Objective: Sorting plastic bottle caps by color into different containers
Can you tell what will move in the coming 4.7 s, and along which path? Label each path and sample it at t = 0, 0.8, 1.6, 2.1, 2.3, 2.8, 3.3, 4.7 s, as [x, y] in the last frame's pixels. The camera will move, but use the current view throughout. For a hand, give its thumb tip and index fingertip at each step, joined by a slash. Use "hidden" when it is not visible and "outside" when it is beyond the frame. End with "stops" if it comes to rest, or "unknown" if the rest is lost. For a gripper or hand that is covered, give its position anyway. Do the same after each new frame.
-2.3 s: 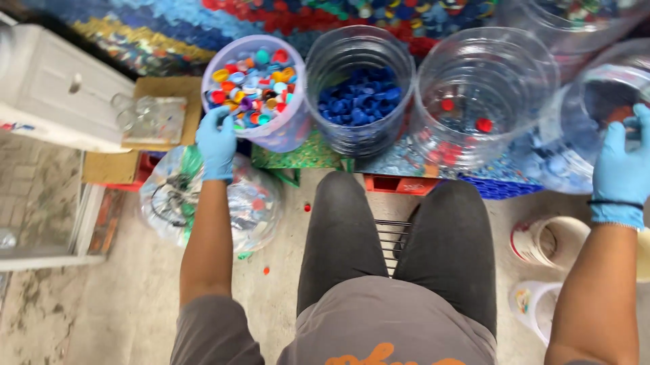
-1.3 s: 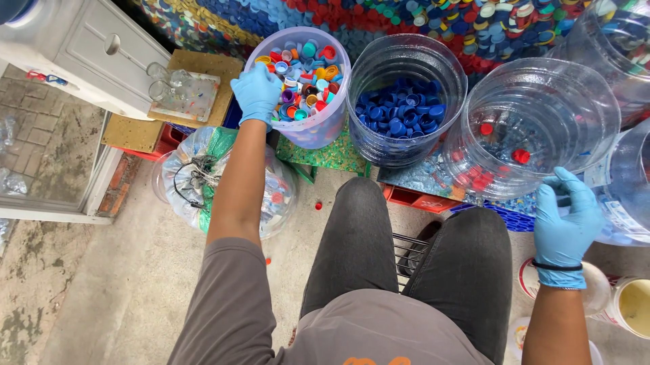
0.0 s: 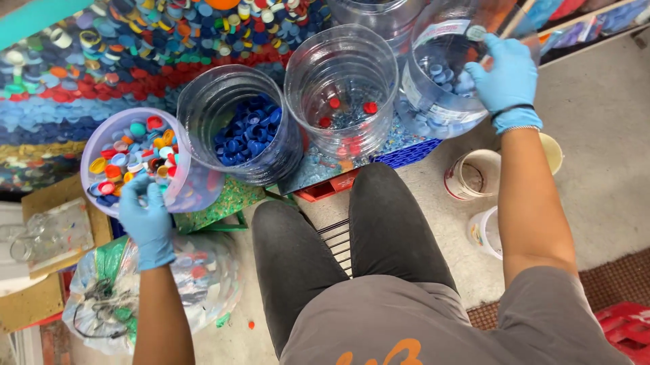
pale blue bottle cap: hidden hidden [133, 146] [300, 135] [369, 99] hidden hidden hidden
left hand: [151, 184]/[148, 177] [145, 157]/[149, 146] [137, 142]/[130, 132] [305, 135]/[297, 122] [324, 129]/[320, 108] [162, 170]/[161, 160] [145, 153]/[130, 159] [340, 123]/[343, 106]
right hand: [467, 66]/[481, 36] [365, 131]/[358, 114] [320, 153]/[316, 129] [297, 144]/[293, 119] [363, 105]/[369, 82] [475, 64]/[481, 50] [407, 103]/[408, 88] [449, 62]/[451, 47]

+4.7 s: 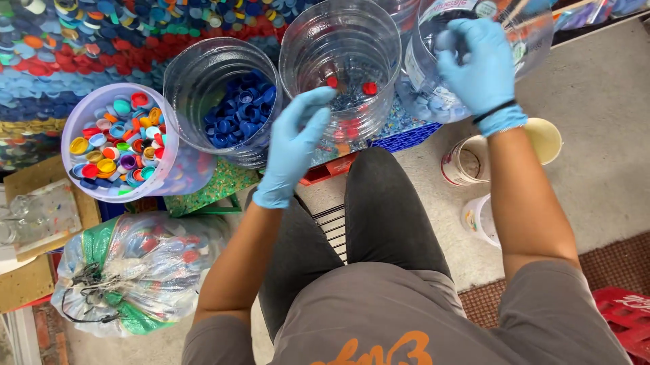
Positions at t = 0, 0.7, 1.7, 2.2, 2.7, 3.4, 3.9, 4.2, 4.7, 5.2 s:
light blue bottle cap: hidden hidden hidden [113, 141] [245, 104] hidden hidden hidden hidden hidden
red bottle cap: hidden hidden hidden hidden hidden hidden hidden hidden [112, 112] [266, 108]
left hand: [326, 112]/[330, 93] [126, 179]/[126, 170] [134, 135]/[115, 134] [130, 140]/[107, 119] [259, 115]/[243, 97] [181, 128]/[176, 114] [121, 143]/[117, 126] [137, 132]/[136, 115] [117, 119]/[118, 119] [261, 108]/[267, 103]
right hand: [444, 47]/[448, 31] [400, 94]/[398, 76] [372, 118]/[367, 101] [368, 124]/[364, 107] [280, 133]/[275, 105] [493, 34]/[494, 13] [376, 98]/[370, 87] [352, 123]/[347, 110] [317, 128]/[310, 113] [268, 122]/[256, 90]

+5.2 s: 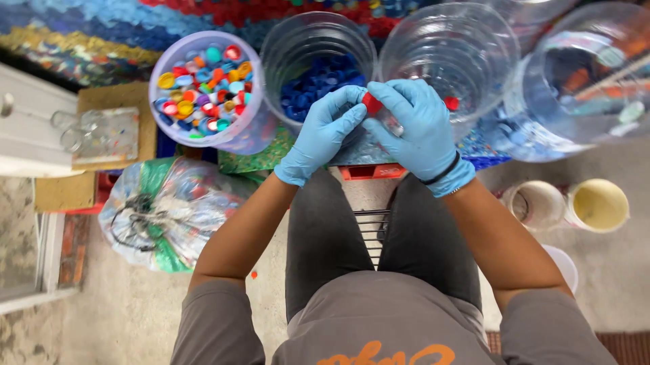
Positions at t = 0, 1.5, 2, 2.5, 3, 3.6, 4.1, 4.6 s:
red bottle cap: hidden hidden hidden hidden hidden hidden [328, 104] [464, 76]
left hand: [367, 102]/[374, 99] [194, 105]/[192, 109] [363, 101]/[365, 96] [311, 105]/[312, 92] [236, 111]/[243, 101] [234, 112]/[241, 109] [324, 108]/[326, 100] [386, 103]/[394, 85]
right hand: [367, 117]/[372, 83] [371, 143]/[370, 125] [360, 115]/[362, 84] [455, 87]/[468, 59] [418, 124]/[418, 108] [410, 128]/[410, 111] [349, 134]/[357, 97] [452, 89]/[470, 56]

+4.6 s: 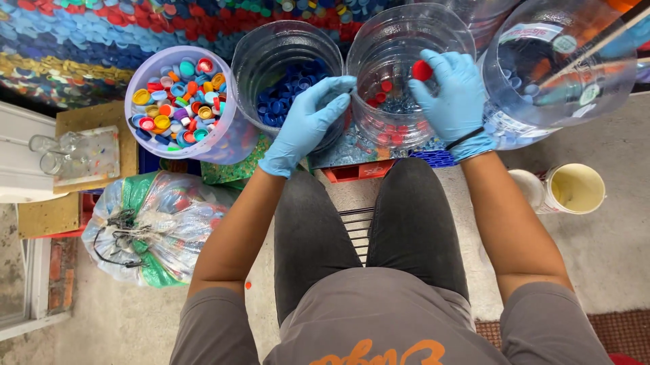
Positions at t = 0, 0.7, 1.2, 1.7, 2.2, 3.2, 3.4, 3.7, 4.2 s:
red bottle cap: hidden hidden hidden [169, 110] [298, 112] hidden hidden hidden hidden
red bottle cap: [204, 66] [204, 66] [204, 66] [204, 66] [204, 66] [204, 66] [204, 66] [209, 76] [217, 96]
left hand: [346, 99]/[354, 82] [225, 96]/[221, 100] [215, 110]/[204, 105] [190, 110]/[180, 107] [301, 123]/[288, 102] [205, 91]/[199, 68] [212, 90]/[210, 64] [202, 69]/[203, 69] [212, 90]/[221, 98]
right hand: [412, 82]/[425, 50] [383, 128]/[383, 110] [382, 130]/[383, 112] [381, 131]/[382, 114] [326, 140]/[329, 105] [403, 112]/[401, 95] [400, 119]/[399, 102] [398, 120]/[396, 103] [336, 137]/[335, 112]

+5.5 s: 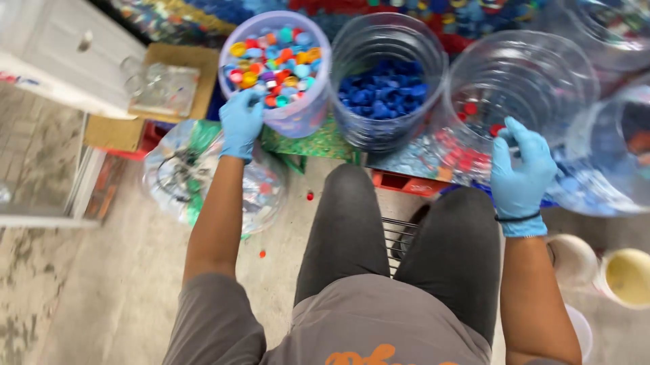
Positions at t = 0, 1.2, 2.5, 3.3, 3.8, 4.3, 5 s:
red bottle cap: hidden hidden [232, 69] [232, 69] [252, 62] [274, 55] [447, 123]
left hand: [261, 101]/[262, 97] [280, 88]/[272, 86] [340, 99]/[344, 100] [285, 92]/[289, 88] [236, 76]/[231, 61] [284, 62]/[278, 49] [425, 128]/[433, 123]
right hand: [504, 138]/[508, 121] [441, 154]/[445, 138] [395, 147]/[410, 114] [522, 116]/[536, 91] [483, 144]/[489, 127] [451, 144]/[462, 122] [441, 128]/[451, 103]

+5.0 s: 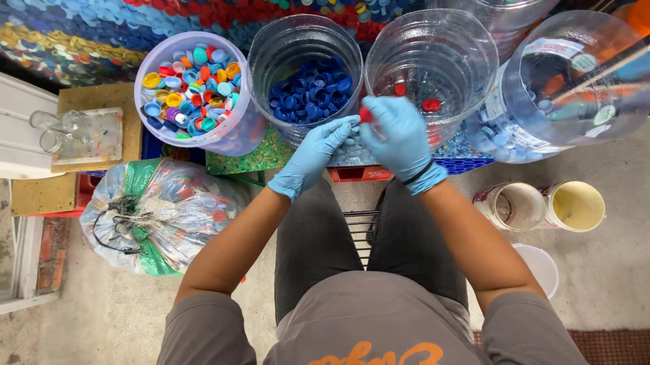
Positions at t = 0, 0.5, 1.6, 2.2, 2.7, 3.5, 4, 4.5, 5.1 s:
left hand: [349, 123]/[357, 116] [185, 125]/[179, 109] [221, 116]/[224, 112] [210, 86]/[208, 78] [307, 126]/[308, 113] [282, 92]/[278, 62] [199, 101]/[200, 90] [233, 63]/[221, 49] [227, 52]/[223, 56]
right hand: [365, 119]/[364, 95] [443, 110]/[447, 90] [389, 149]/[389, 134] [326, 142]/[326, 117] [306, 108]/[301, 100] [567, 77]/[580, 61] [505, 74]/[506, 65] [414, 137]/[413, 123] [405, 152]/[404, 136]

